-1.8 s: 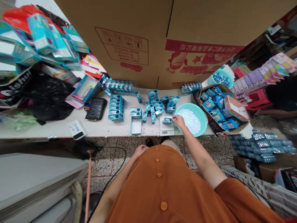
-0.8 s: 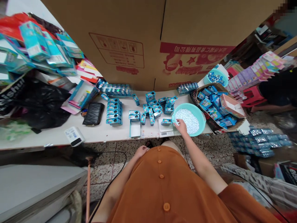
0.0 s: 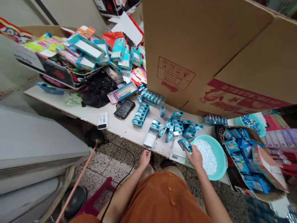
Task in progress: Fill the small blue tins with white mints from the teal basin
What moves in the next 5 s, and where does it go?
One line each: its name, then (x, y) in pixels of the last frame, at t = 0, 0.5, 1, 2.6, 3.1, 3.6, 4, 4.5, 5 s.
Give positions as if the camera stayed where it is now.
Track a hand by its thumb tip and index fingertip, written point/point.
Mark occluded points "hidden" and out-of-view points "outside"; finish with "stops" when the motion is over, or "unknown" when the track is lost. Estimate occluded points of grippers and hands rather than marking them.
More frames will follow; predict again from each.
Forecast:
small blue tin: (187, 146) (153, 132) stops
small blue tin: (162, 132) (162, 132) (162, 132) (162, 132) (163, 132) (164, 131) (164, 149) (182, 149) (185, 145)
left hand: (149, 152)/(149, 153) (146, 143)/(145, 145) (145, 143)/(145, 146) (157, 147)/(155, 151) unknown
right hand: (186, 149)/(187, 144) (156, 135)/(156, 130) (153, 133)/(154, 130) (180, 154)/(181, 149) unknown

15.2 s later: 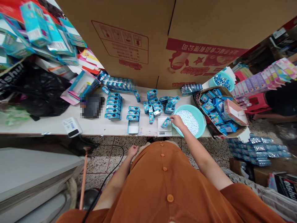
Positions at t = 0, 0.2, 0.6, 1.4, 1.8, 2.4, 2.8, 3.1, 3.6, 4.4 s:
small blue tin: (166, 123) (166, 123) (166, 123) (166, 123) (166, 123) (166, 123) (166, 123) (166, 123) (165, 122) (180, 120)
left hand: (138, 146)/(137, 149) (138, 147)/(137, 149) (138, 146)/(138, 149) (137, 148)/(137, 150) (137, 148)/(137, 151) (137, 149)/(137, 152) (141, 144)/(140, 146) (157, 132)/(155, 131) (166, 125)/(163, 122) (184, 124)/(180, 119)
right hand: (171, 120)/(169, 118) (173, 120)/(171, 118) (170, 121)/(168, 120) (169, 121)/(167, 119) (169, 121)/(167, 119) (180, 122)/(178, 124) (184, 130)/(182, 131) (184, 129)/(182, 130) (183, 127)/(181, 128) (185, 129)/(183, 130)

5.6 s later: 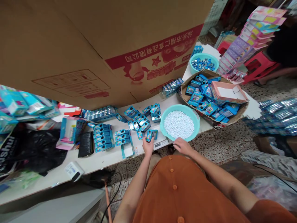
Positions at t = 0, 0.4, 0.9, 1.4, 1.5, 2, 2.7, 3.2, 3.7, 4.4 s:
small blue tin: (149, 136) (149, 139) (147, 141) (151, 137) (151, 136) stops
left hand: (153, 138)/(148, 137) (152, 142)/(147, 140) (149, 143)/(145, 141) (151, 140)/(148, 137) (152, 140)/(148, 136) (145, 152)/(139, 148) (145, 166)/(144, 167) (144, 171)/(143, 172) (146, 176)/(144, 177) (145, 173)/(145, 173)
right hand: (175, 144)/(173, 145) (164, 145)/(165, 141) (160, 139)/(161, 136) (164, 145)/(164, 146) (166, 147)/(167, 150) (181, 135)/(180, 136) (183, 132)/(184, 134) (172, 133)/(170, 129) (174, 133)/(173, 132) (181, 126)/(182, 126)

